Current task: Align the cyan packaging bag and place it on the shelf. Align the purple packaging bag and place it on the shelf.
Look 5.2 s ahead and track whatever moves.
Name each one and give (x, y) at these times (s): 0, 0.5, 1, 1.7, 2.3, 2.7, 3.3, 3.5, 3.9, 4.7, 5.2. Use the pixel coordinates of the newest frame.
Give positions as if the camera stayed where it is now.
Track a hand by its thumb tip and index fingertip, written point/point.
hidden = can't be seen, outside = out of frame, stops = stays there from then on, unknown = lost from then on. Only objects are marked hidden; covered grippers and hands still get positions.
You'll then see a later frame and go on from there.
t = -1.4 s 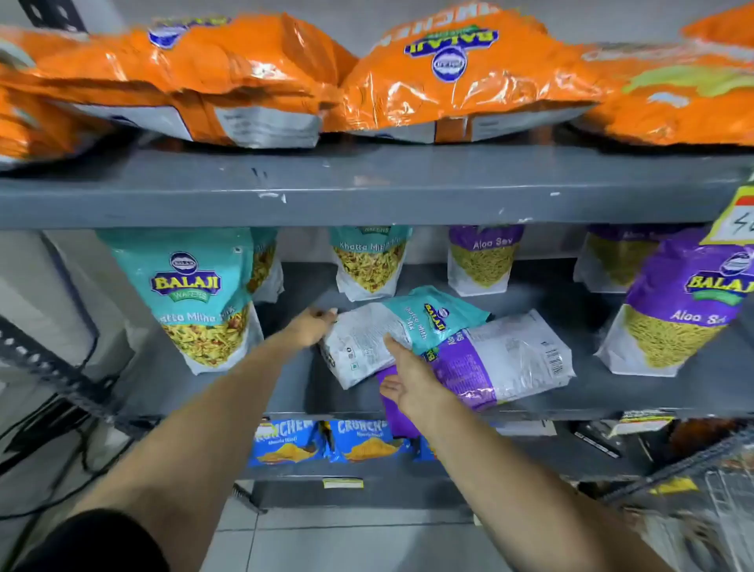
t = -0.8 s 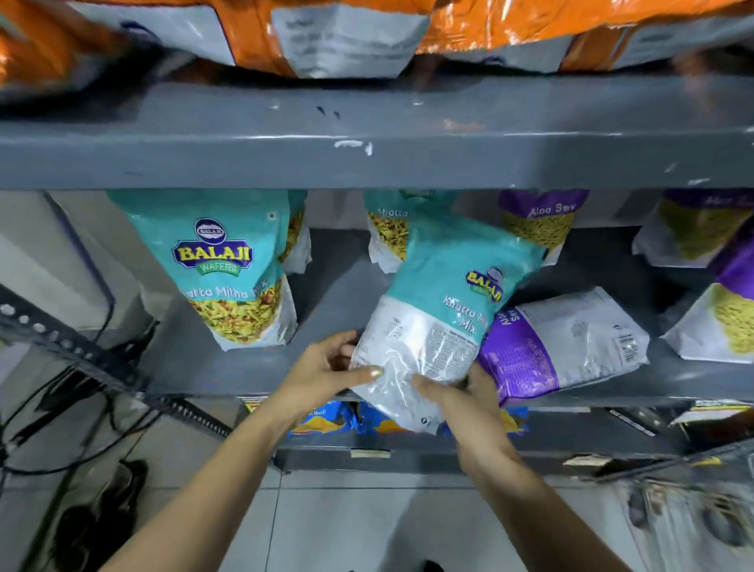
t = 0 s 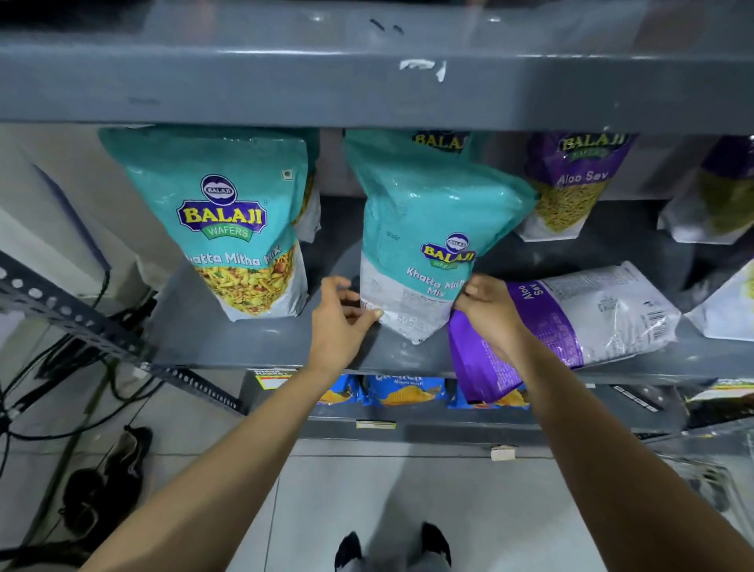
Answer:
cyan Balaji snack bag: (431, 248) (424, 247) (423, 239) stops
purple Aloo Sev bag: (571, 324) (571, 324) (571, 324) (566, 325) (563, 333) (603, 256) (585, 236) (587, 243) (585, 241) (614, 234) (642, 262)
left hand: (381, 313)/(352, 287) (404, 330)/(387, 283) (398, 314)/(394, 267) (550, 339)/(536, 382) (644, 356)/(631, 361) (650, 335)/(610, 326) (557, 294)/(521, 293) (600, 338)/(551, 293) (568, 311)/(550, 277) (596, 328)/(557, 276) (591, 353)/(560, 307)
right hand: (452, 305)/(437, 285) (429, 318)/(442, 274) (425, 311)/(424, 271) (565, 262)/(566, 239) (634, 322)/(632, 324) (668, 321)/(653, 295) (635, 300)/(611, 278) (604, 307)/(599, 276) (605, 319)/(598, 260) (615, 327)/(601, 282) (622, 353)/(618, 307)

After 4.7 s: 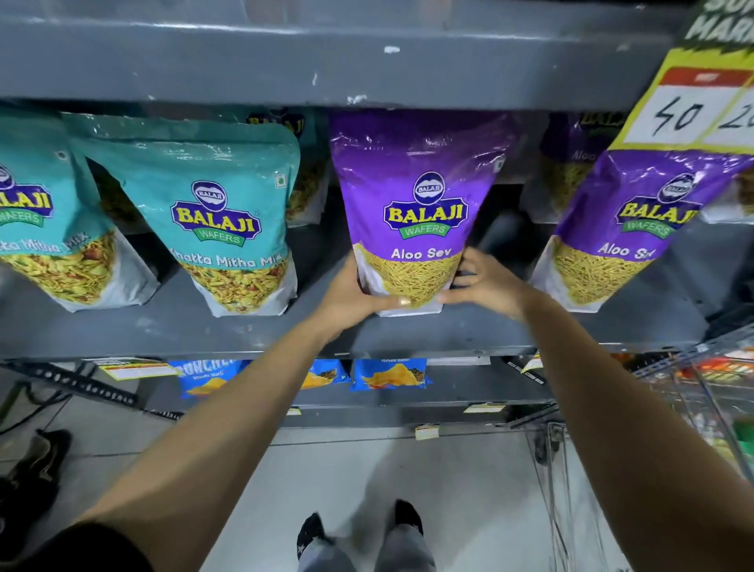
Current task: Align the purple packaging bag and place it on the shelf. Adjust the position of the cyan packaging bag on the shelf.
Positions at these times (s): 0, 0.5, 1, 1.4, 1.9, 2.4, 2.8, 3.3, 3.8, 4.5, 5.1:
cyan Balaji snack bag: (213, 215) (213, 215) (213, 215) (213, 215) (213, 215) (213, 215) (213, 215) (232, 221) (235, 245) (225, 249) (225, 249)
purple Aloo Sev bag: (419, 212) (432, 238) stops
purple Aloo Sev bag: (636, 224) (636, 224) (636, 224) (618, 226) (623, 248) (604, 288) stops
left hand: (410, 303)/(387, 255) (406, 327)/(386, 285) (412, 334)/(382, 315) (562, 312)/(506, 275) (568, 327)/(547, 315) (520, 349)/(513, 328) (263, 347)/(261, 342) (220, 304)/(183, 312) (216, 325)/(217, 306) (95, 319)/(94, 313) (61, 304)/(55, 283)
right hand: (436, 303)/(435, 261) (441, 327)/(445, 284) (499, 319)/(510, 286) (581, 318)/(617, 271) (596, 336)/(613, 288) (620, 328)/(648, 309) (344, 349)/(336, 360) (259, 312)/(305, 267) (247, 338)/(292, 290) (201, 366)/(223, 346) (78, 315)/(125, 279)

